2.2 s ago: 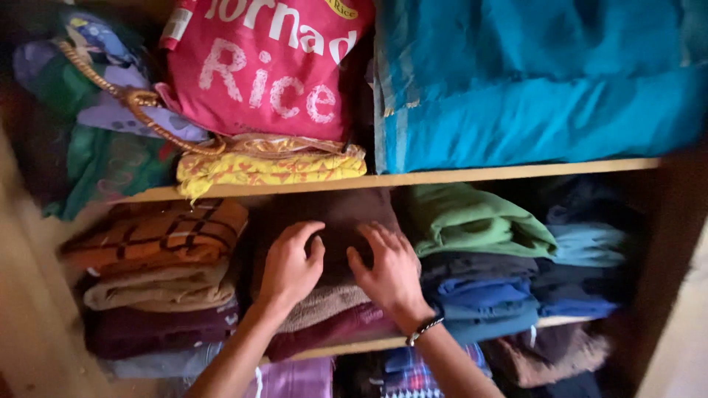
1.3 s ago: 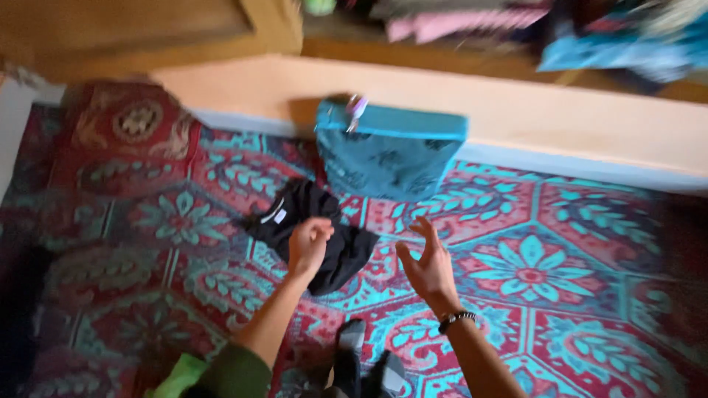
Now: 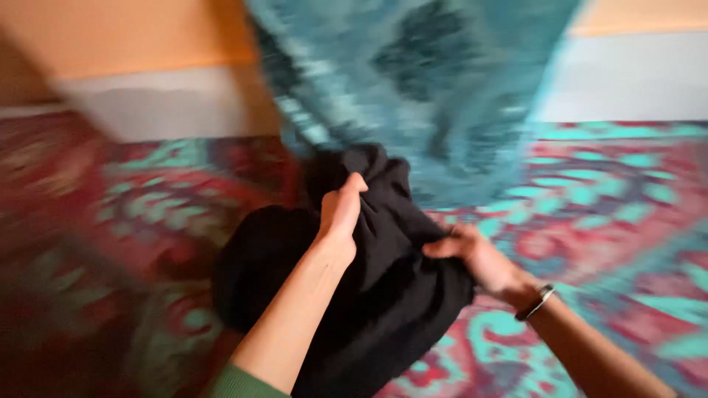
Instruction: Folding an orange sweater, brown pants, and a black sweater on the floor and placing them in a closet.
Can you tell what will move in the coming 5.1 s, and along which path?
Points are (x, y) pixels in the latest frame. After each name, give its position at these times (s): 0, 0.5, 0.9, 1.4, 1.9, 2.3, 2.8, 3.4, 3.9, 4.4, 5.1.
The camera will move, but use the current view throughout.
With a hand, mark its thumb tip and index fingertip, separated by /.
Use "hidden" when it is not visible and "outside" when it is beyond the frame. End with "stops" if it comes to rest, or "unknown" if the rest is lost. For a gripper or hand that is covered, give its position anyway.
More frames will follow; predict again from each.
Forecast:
black sweater: (354, 276) hidden outside outside outside outside outside outside outside outside outside

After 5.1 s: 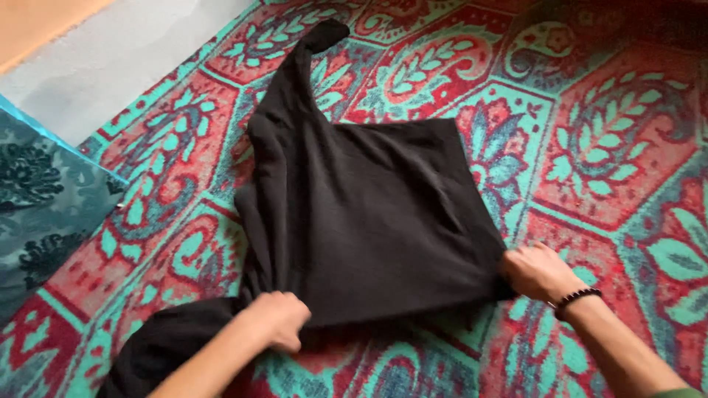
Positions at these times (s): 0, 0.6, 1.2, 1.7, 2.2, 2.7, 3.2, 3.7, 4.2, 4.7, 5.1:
black sweater: (365, 221) (356, 233) (355, 236) (358, 236) (353, 236) (348, 244) (345, 233) (358, 225) (347, 229) stops
left hand: (293, 342)/(297, 322) (239, 254)/(230, 270) (196, 335)/(189, 346) (235, 301)/(217, 300) (311, 359)/(307, 349) (295, 365)/(306, 367) (294, 204)/(302, 192) (323, 160)/(319, 140) (330, 151)/(324, 130) stops
right hand: (515, 273)/(512, 277) (352, 271)/(350, 241) (356, 276)/(354, 247) (361, 292)/(361, 259) (393, 374)/(379, 343) (479, 343)/(473, 340) (451, 172)/(473, 161) (467, 150)/(488, 157) (433, 133)/(436, 121) (419, 149)/(434, 131) (418, 152)/(434, 134)

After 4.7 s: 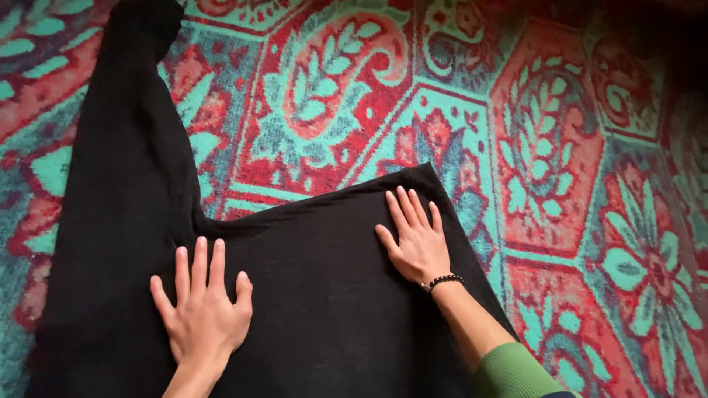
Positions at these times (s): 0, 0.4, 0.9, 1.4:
left hand: (244, 278)/(220, 242) (245, 280)/(222, 245) outside/(346, 389) outside
right hand: (380, 229)/(389, 194) (381, 235)/(390, 199) outside/(412, 361) outside

